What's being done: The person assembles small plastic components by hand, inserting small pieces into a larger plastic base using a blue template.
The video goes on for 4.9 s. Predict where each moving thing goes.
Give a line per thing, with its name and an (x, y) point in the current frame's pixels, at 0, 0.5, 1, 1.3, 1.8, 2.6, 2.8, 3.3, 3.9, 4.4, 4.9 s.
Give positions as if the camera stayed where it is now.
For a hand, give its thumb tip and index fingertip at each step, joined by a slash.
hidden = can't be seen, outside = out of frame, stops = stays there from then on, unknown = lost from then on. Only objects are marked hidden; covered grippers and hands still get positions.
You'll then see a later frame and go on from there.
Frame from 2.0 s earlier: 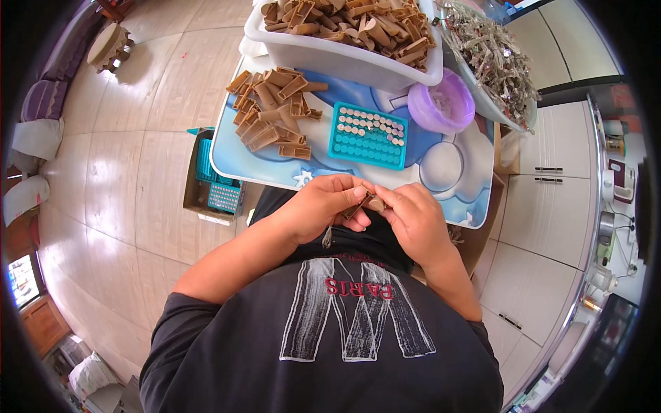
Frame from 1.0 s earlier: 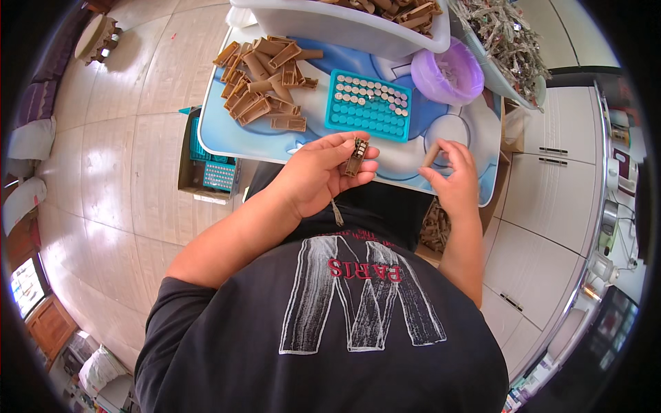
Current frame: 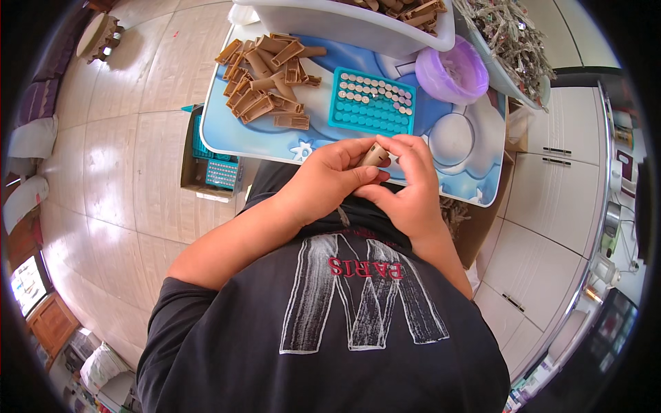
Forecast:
brown plastic casing base: (370, 160) (386, 165) (366, 167) (361, 162) (358, 157) (356, 154) (353, 152) (351, 151) (349, 150) (349, 151) (360, 157)
brown plastic casing cover: (374, 158) (388, 162) (369, 166) (363, 161) (360, 156) (358, 152) (356, 151) (353, 150) (351, 149) (351, 150) (362, 157)
small clear plastic tab: hidden hidden hidden hidden hidden hidden hidden hidden (461, 63) (466, 68) (418, 137)
left hand: (381, 168)/(388, 147) (378, 176)/(375, 166) (368, 148)/(382, 150) (363, 145)/(376, 145) (359, 139)/(372, 143) (357, 134)/(371, 136) (352, 133)/(367, 134) (350, 132)/(364, 133) (349, 132)/(363, 132) (348, 132)/(363, 133) (353, 139)/(374, 146)
right hand: (367, 179)/(385, 142) (402, 162)/(401, 148) (463, 82)/(458, 73) (450, 66)/(444, 55) (444, 66)/(437, 56) (440, 68)/(432, 52) (442, 66)/(433, 49) (449, 77)/(440, 61) (467, 62)/(459, 55) (473, 67)/(461, 62) (430, 130)/(426, 119)

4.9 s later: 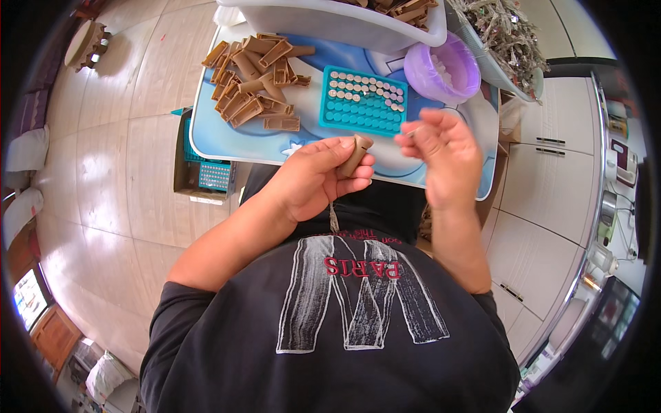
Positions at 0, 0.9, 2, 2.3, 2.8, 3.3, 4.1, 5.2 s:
brown plastic casing base: (352, 157) (356, 162) (356, 162) (356, 163) (357, 165) (355, 168) (479, 220) hidden
brown plastic casing cover: (354, 157) (358, 162) (358, 162) (358, 163) (359, 165) (357, 168) (480, 219) hidden
small clear plastic tab: (410, 134) (370, 159) (370, 158) (368, 159) (371, 160) hidden hidden hidden
brown plastic casing base: (282, 123) (282, 123) (282, 123) (282, 123) (282, 123) (282, 123) (275, 97) (274, 102)
left hand: (345, 139)/(366, 145) (351, 142)/(373, 151) (349, 139)/(372, 146) (350, 143)/(372, 144) (355, 141)/(375, 150) (354, 145)/(366, 157) (291, 127)/(291, 115) (303, 128)/(302, 117)
right hand: (423, 128)/(418, 116) (372, 163)/(382, 159) (374, 161)/(382, 157) (372, 161)/(381, 157) (375, 161)/(383, 159) (372, 162)/(381, 161) (488, 217)/(490, 212) (458, 6)/outside

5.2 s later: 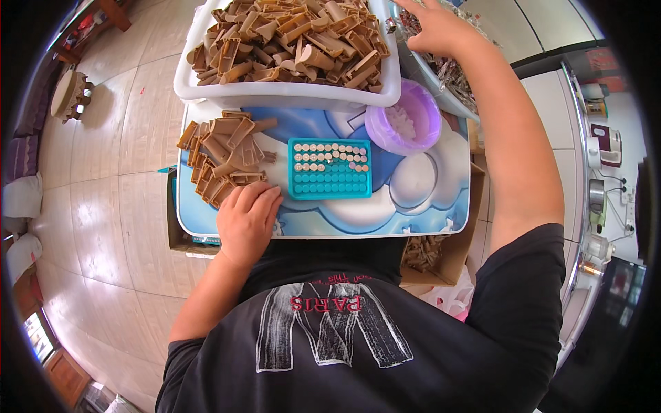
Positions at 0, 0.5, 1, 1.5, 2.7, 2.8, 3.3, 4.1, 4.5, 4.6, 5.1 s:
brown plastic casing base: (249, 179) (249, 178) (248, 177) (250, 176) (278, 213) (295, 224) (309, 228) (313, 243) stops
bunch of wired LED modules: hidden (410, 15) (507, 17) (578, 75) (435, 168) stops
wired LED module: hidden hidden hidden hidden (501, 193) (478, 199) (344, 231) (339, 234) stops
left hand: (278, 199)/(276, 190) (279, 200)/(277, 191) (278, 200)/(277, 190) (282, 199)/(277, 186) (267, 191)/(286, 185) (291, 199)/(309, 199) (334, 223)/(336, 228) (335, 237)/(340, 244) (336, 240)/(340, 239) (336, 239)/(340, 239) (302, 214)/(323, 224)
right hand: (417, 44)/outside (418, 37)/(401, 12) outside unknown

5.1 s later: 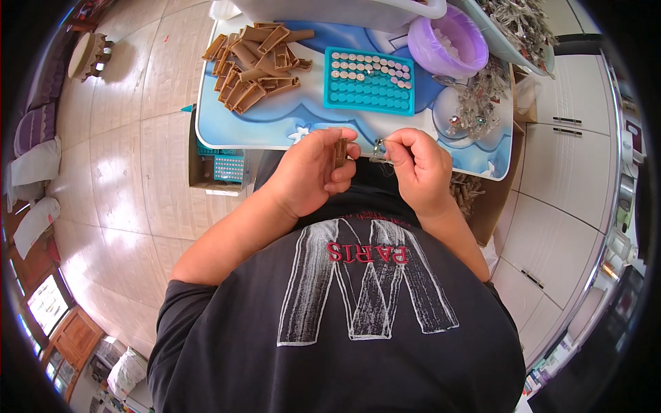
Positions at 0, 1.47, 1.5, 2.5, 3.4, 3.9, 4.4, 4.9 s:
brown plastic casing base: (340, 154) (341, 139) (341, 139) (341, 134) (342, 150) (334, 134) stops
wired LED module: (378, 151) (350, 155) (350, 155) (343, 151) (344, 137) (336, 123) stops
silver button battery: (360, 77) (360, 77) (360, 77) (360, 77) (360, 77) (360, 77) (360, 77) (339, 116)
left hand: (335, 123)/(359, 136) (331, 122)/(347, 117) (331, 121)/(346, 116) (332, 117)/(344, 111) (337, 133)/(352, 124) (326, 117)/(342, 113) stops
right hand: (386, 142)/(391, 140) (358, 161)/(366, 147) (358, 162)/(365, 148) (347, 166)/(346, 148) (357, 132)/(359, 125) (345, 137)/(342, 126) (370, 80)/(371, 69) (349, 121)/(354, 114)

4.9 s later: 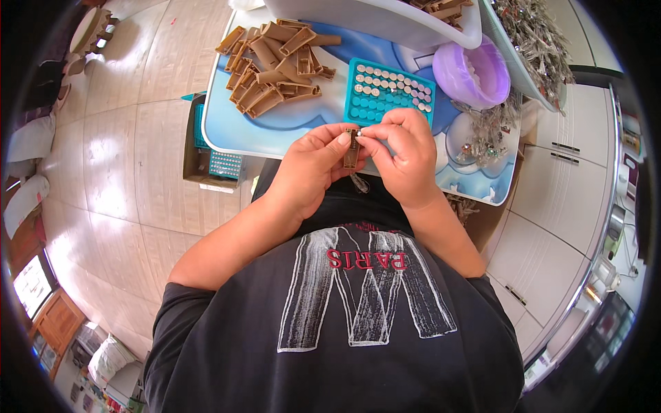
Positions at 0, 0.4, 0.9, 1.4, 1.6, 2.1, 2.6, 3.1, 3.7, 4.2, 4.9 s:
brown plastic casing base: (351, 150) (350, 150) (351, 149) (353, 148) (353, 148) (352, 148) (350, 149) (353, 148) (353, 147) (348, 152) (313, 157)
wired LED module: (353, 138) (352, 137) (354, 136) (356, 136) (356, 135) (355, 135) (352, 135) (357, 134) (355, 134) (351, 139) (317, 144)
silver button battery: (375, 92) (375, 92) (375, 92) (375, 92) (375, 92) (371, 110) (351, 135) (356, 135) (356, 135) hidden hidden
silver button battery: (367, 90) (367, 90) (367, 90) (367, 90) (367, 90) (367, 90) (367, 90) (370, 91) (360, 130) (351, 138) hidden
left hand: (344, 131)/(358, 131) (344, 132)/(357, 130) (346, 133)/(358, 130) (346, 133)/(359, 130) (348, 132)/(359, 131) (348, 132)/(359, 131) (344, 131)/(357, 130) (346, 131)/(359, 128) (346, 131)/(359, 130) (345, 132)/(357, 130) (309, 134)/(324, 131)
right hand: (366, 139)/(374, 132) (360, 146)/(365, 140) (400, 97)/(404, 87) (380, 98)/(383, 90) (382, 98)/(384, 87) (377, 115)/(384, 111) (365, 144)/(366, 135) (375, 96)/(377, 90) (369, 132)/(376, 129) (359, 141)/(366, 137) (311, 83)/(317, 76)

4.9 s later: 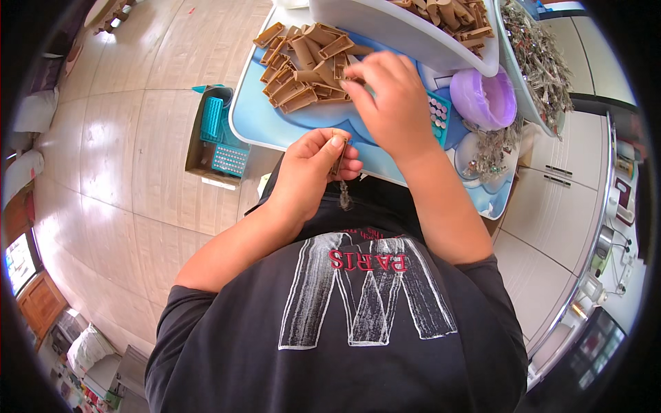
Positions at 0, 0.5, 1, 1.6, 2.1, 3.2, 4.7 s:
brown plastic casing base: (338, 158) (347, 153) (380, 164) (399, 177) (399, 180) (424, 182) (389, 173)
wired LED module: (343, 147) (352, 140) (387, 152) (403, 162) hidden hidden hidden
brown plastic casing cover: hidden (375, 70) (441, 172) (407, 179) (404, 181) (426, 180) (391, 173)
left hand: (338, 136)/(350, 135) (347, 133)/(359, 131) (378, 144)/(392, 145) (397, 162)/(413, 159) (398, 161)/(414, 160) (414, 191)/(411, 178) (390, 150)/(405, 161)
right hand: (348, 88)/(354, 82) (367, 82)/(383, 72) (441, 170)/(455, 161) (394, 202)/(422, 160) (388, 204)/(417, 161) (440, 183)/(435, 165) (432, 171)/(440, 168)

